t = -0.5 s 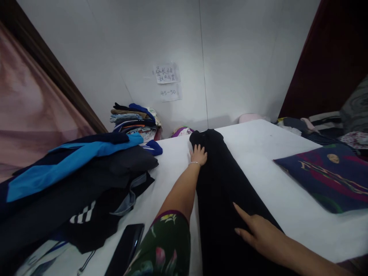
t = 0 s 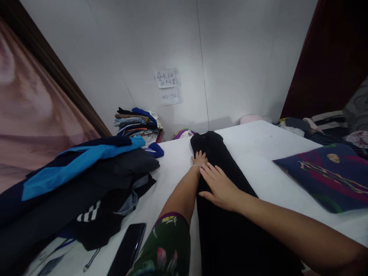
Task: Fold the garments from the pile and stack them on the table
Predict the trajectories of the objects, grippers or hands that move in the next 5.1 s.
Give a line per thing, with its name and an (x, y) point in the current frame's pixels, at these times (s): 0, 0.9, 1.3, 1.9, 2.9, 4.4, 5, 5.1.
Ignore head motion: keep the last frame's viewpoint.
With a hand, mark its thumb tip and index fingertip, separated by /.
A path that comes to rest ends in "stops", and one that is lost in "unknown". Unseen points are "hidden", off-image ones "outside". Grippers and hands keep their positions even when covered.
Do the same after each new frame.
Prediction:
black garment: (227, 197) (226, 194) (213, 206) (190, 211) (213, 202) (225, 222) stops
right hand: (203, 194)/(200, 172) (240, 175)/(247, 168) (231, 196)/(228, 192) (219, 153)/(218, 157) (312, 195)/(313, 185) (253, 150)/(253, 146) (261, 158)/(260, 157) (254, 154)/(254, 151)

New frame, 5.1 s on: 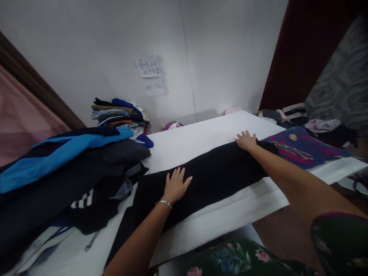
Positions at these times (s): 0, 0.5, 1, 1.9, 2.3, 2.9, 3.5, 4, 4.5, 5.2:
left hand: (190, 178)/(184, 169) (193, 178)/(186, 169) (178, 189)/(173, 183) (139, 197)/(142, 199) (74, 210)/(82, 212) (168, 181)/(162, 175) (161, 174)/(155, 172) (160, 176)/(145, 173) unknown
right hand: (235, 138)/(236, 136) (222, 158)/(219, 154) (226, 158)/(221, 158) (223, 156)/(221, 154) (223, 156)/(221, 153) unknown

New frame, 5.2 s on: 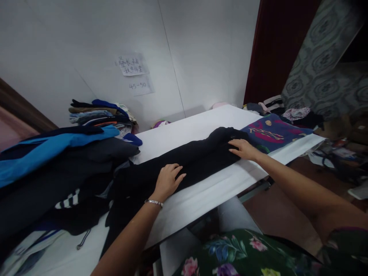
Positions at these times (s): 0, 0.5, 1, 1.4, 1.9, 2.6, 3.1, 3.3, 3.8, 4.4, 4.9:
black garment: (189, 165) (189, 165) (189, 165) (189, 165) (189, 165) (189, 165) (192, 157) stops
left hand: (184, 173)/(183, 168) (184, 176)/(184, 171) (186, 179)/(184, 173) (187, 182)/(184, 172) (184, 180)/(184, 175) (178, 171)/(178, 160) (178, 169)/(177, 163) (174, 158)/(170, 156) (173, 164)/(169, 159) stops
right hand: (230, 148)/(226, 143) (229, 147)/(226, 145) (213, 157)/(213, 157) (220, 141)/(222, 145) (231, 155)/(223, 151) (225, 139)/(216, 131) (226, 143)/(222, 143) (224, 139)/(223, 141) (226, 134)/(227, 132) (214, 128)/(213, 125) (214, 139)/(216, 138)

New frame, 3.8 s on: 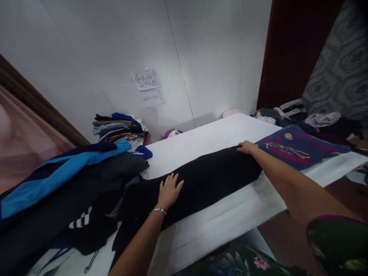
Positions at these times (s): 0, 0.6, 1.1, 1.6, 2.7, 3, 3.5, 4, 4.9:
left hand: (182, 182)/(178, 175) (183, 182)/(178, 176) (182, 182)/(178, 177) (171, 186)/(166, 181) stops
right hand: (239, 148)/(239, 146) (225, 142)/(223, 138) (225, 154)/(227, 151) (226, 153)/(228, 150) (200, 181)/(198, 182) (196, 194)/(195, 195) (197, 193)/(198, 199) (247, 163)/(240, 157) (230, 157)/(230, 152)

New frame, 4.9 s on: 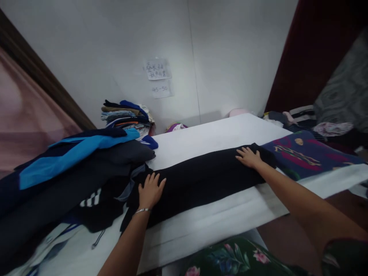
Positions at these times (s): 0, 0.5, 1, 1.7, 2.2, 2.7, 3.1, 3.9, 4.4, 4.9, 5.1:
left hand: (163, 180)/(161, 175) (162, 181)/(161, 175) (161, 181)/(162, 175) (166, 180)/(162, 175) (138, 187)/(133, 186) (163, 185)/(162, 181) (158, 213)/(159, 206) (168, 189)/(168, 180) (174, 190)/(170, 179) stops
right hand: (236, 156)/(236, 151) (248, 146)/(251, 144) (258, 145)/(257, 144) (230, 160)/(228, 154) (223, 155)/(221, 149) (208, 178)/(204, 169) (215, 191)/(208, 177) (213, 191)/(207, 177) (235, 176)/(232, 165) (241, 163)/(239, 157) (233, 158)/(231, 150)

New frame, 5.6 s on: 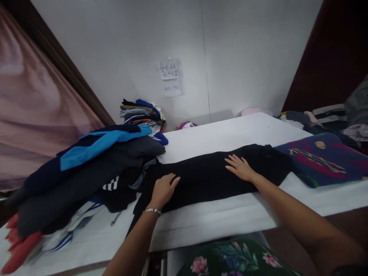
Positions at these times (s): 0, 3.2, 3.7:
black garment: (216, 176) hidden (222, 184)
right hand: (226, 167)/(224, 160) (205, 184)/(202, 172) (206, 184)/(200, 172)

